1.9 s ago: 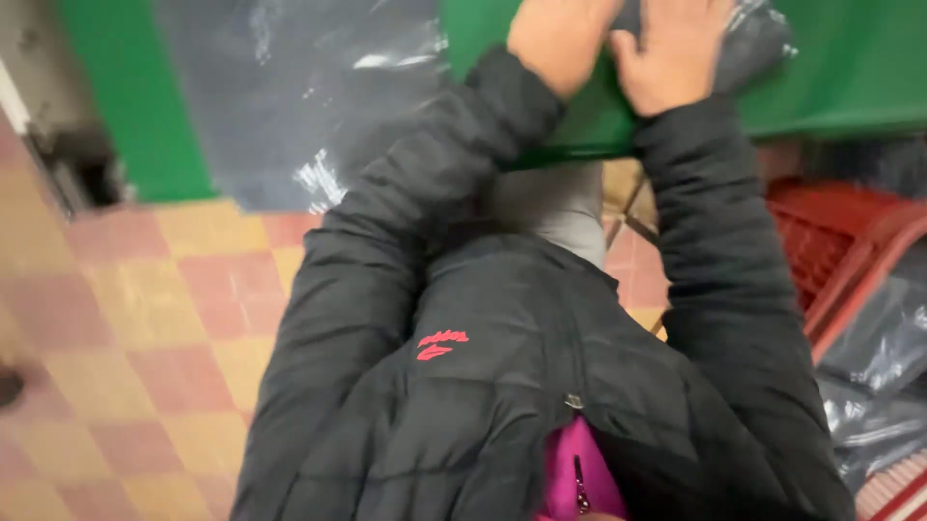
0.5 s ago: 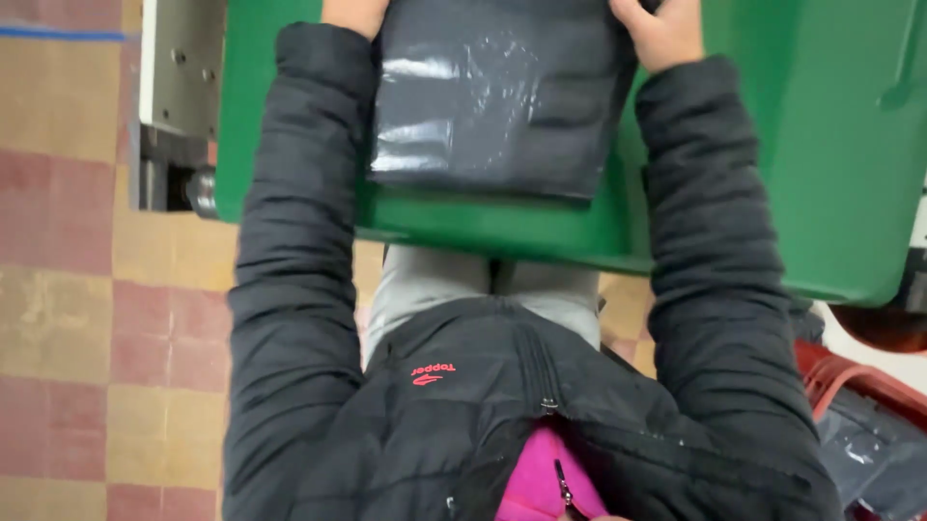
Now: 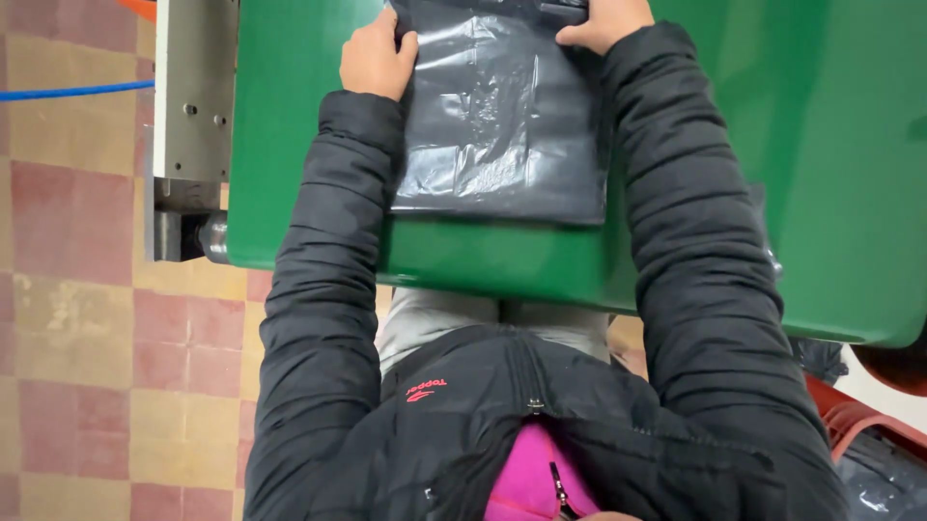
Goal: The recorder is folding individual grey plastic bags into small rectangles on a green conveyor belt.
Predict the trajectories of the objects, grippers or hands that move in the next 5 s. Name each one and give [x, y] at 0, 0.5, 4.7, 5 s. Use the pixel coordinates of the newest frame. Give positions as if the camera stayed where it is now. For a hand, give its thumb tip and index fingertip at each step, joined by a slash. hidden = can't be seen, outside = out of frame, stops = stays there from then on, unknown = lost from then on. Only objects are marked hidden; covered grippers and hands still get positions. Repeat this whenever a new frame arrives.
grey plastic bag: [501, 110] [512, 159] hidden hidden
left hand: [412, 33]/[393, 25] [416, 103]/[443, 91] [708, 422]/[732, 410] [678, 400]/[709, 380]

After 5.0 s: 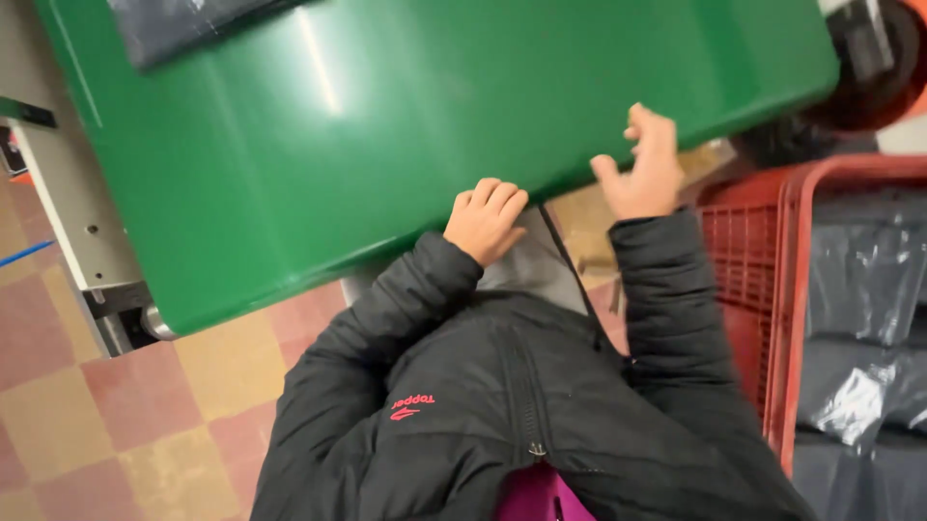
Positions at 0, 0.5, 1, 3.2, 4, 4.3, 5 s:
grey plastic bag: hidden [583, 9] outside outside [532, 23] [565, 30] [554, 15]
grey plastic bag: [196, 23] [196, 23] [196, 23] [196, 23] [196, 23] [196, 23] [242, 92]
left hand: [521, 234]/[526, 196] [530, 192]/[541, 148] [566, 144]/[548, 66] outside [485, 109]/[483, 101] [510, 5]/[517, 52] [423, 135]/[380, 84]
right hand: [609, 156]/[645, 109] [704, 103]/[764, 86] [661, 16]/outside unknown

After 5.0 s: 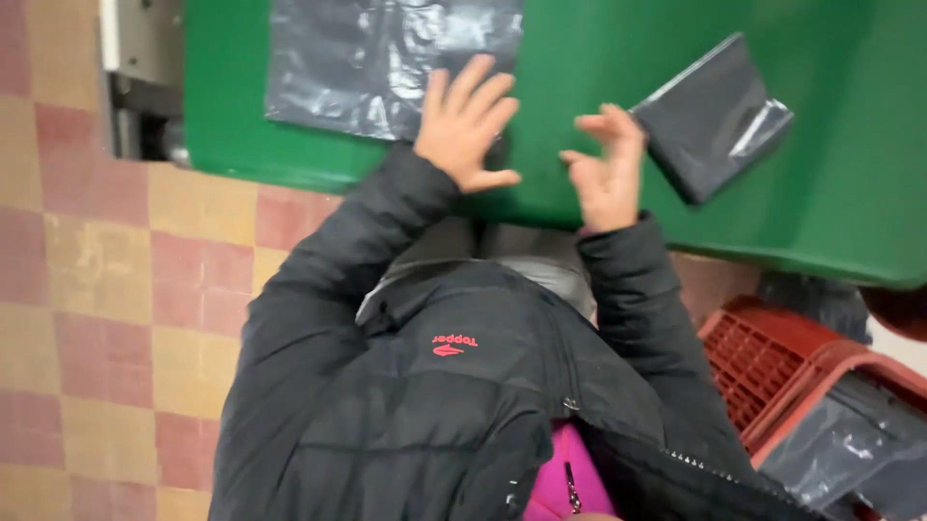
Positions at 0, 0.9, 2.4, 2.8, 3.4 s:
grey plastic bag: [391, 61] outside [444, 42] [425, 64] [432, 100]
left hand: [524, 176]/[512, 106] [407, 131]/[394, 106] outside outside [369, 141]/[368, 137]
right hand: [587, 159]/[617, 116] [435, 112]/[427, 90] unknown

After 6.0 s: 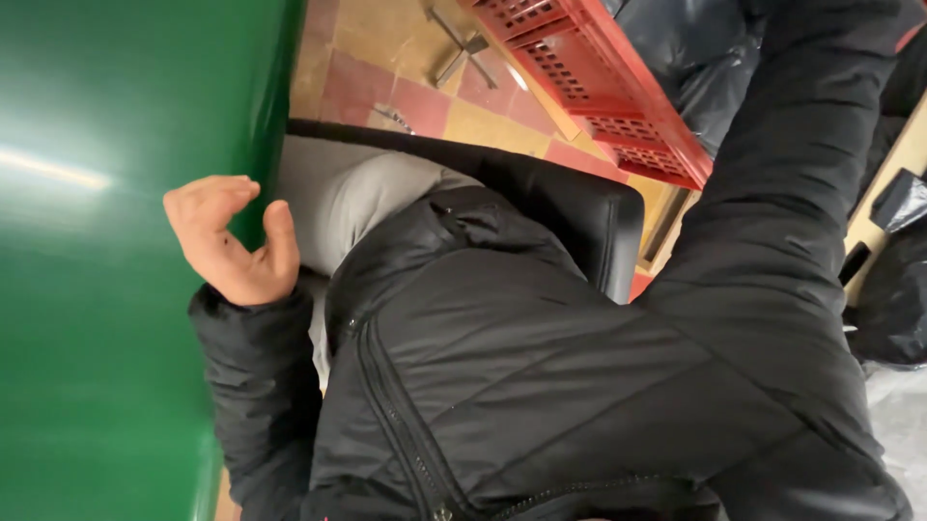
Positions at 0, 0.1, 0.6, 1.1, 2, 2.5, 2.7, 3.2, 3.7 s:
grey plastic bag: hidden hidden hidden [219, 70] [25, 6] outside outside [51, 77] [40, 118]
left hand: [275, 193]/[245, 191] [280, 203]/[248, 200] [244, 244]/[212, 245] [225, 142]/[199, 110] outside outside [22, 21]/outside outside [96, 198]/[68, 202]

